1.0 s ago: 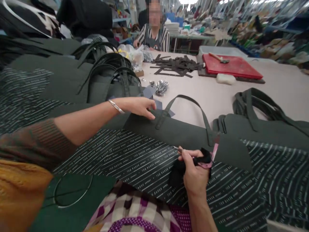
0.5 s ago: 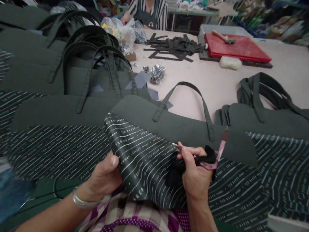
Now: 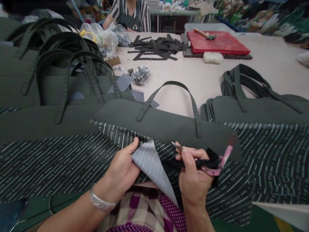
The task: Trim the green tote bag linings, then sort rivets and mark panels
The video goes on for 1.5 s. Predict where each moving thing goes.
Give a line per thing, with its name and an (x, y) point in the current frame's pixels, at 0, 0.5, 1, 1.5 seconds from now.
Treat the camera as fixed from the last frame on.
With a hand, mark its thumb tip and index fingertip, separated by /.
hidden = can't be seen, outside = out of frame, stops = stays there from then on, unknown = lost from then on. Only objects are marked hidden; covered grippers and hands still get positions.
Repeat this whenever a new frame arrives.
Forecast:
hand tool bunch with pink handle and black cloth: (210, 164) (199, 155) (182, 159) (181, 160)
green tote panel with striped lining: (168, 143) (162, 143) (152, 146) (152, 147)
left hand: (139, 138)/(145, 137) (139, 138)/(143, 135) (135, 147)/(141, 147) (134, 149)/(140, 150)
right hand: (184, 150)/(185, 156) (175, 146)/(175, 154) (162, 151)/(160, 159) (161, 151)/(160, 160)

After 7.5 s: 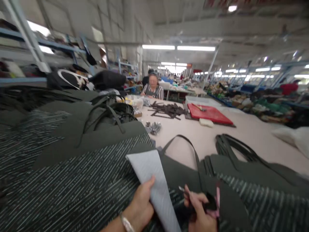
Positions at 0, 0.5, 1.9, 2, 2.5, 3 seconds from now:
hand tool bunch with pink handle and black cloth: (210, 206) (200, 209) (198, 216) (198, 216) (196, 215) (203, 217)
green tote panel with striped lining: (178, 190) (171, 194) (171, 197) (171, 196) (171, 196) (171, 200)
left hand: (158, 177)/(160, 176) (149, 185)/(152, 181) (154, 186)/(158, 188) (154, 186)/(158, 188) (155, 188)/(159, 190) (152, 190)/(157, 188)
right hand: (191, 191)/(190, 193) (180, 197)/(180, 205) (179, 204)/(179, 210) (179, 204)/(179, 211) (176, 202)/(176, 208) (182, 204)/(183, 214)

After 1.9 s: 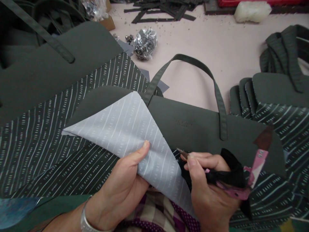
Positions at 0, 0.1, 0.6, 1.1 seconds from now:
hand tool bunch with pink handle and black cloth: (230, 179) (231, 179) (226, 177) (241, 180)
right hand: (193, 158)/(193, 168) (192, 158)/(193, 168) (188, 156)/(189, 165) (198, 158)/(201, 173)

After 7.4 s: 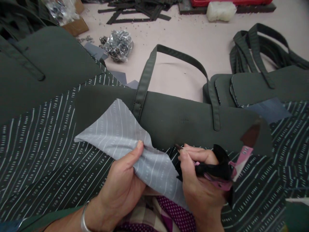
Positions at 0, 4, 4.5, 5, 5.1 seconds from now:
hand tool bunch with pink handle and black cloth: (220, 171) hidden (226, 168) (225, 170) (226, 171)
green tote panel with striped lining: (173, 146) (29, 127) stops
green tote panel with striped lining: (295, 103) (297, 119) (165, 147) (168, 146) (169, 146)
left hand: (144, 144)/(153, 143) (297, 64)/(262, 47) (103, 87)/(115, 91) unknown

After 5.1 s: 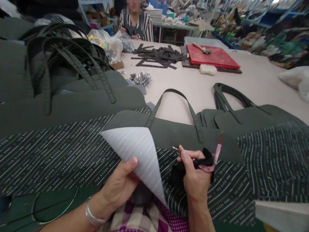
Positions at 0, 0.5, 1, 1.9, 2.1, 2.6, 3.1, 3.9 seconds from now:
hand tool bunch with pink handle and black cloth: (205, 162) (215, 166) (209, 166) (208, 166) (213, 167) (211, 167) (210, 166) (208, 165)
left hand: (138, 155)/(138, 153) (153, 146)/(156, 143) (153, 146)/(156, 143) (151, 142)/(159, 143) (153, 147)/(158, 145) stops
right hand: (184, 152)/(183, 157) (190, 155)/(190, 161) (186, 156)/(186, 161) (185, 156)/(184, 161) (188, 157)/(189, 163) (186, 157)/(187, 162) stops

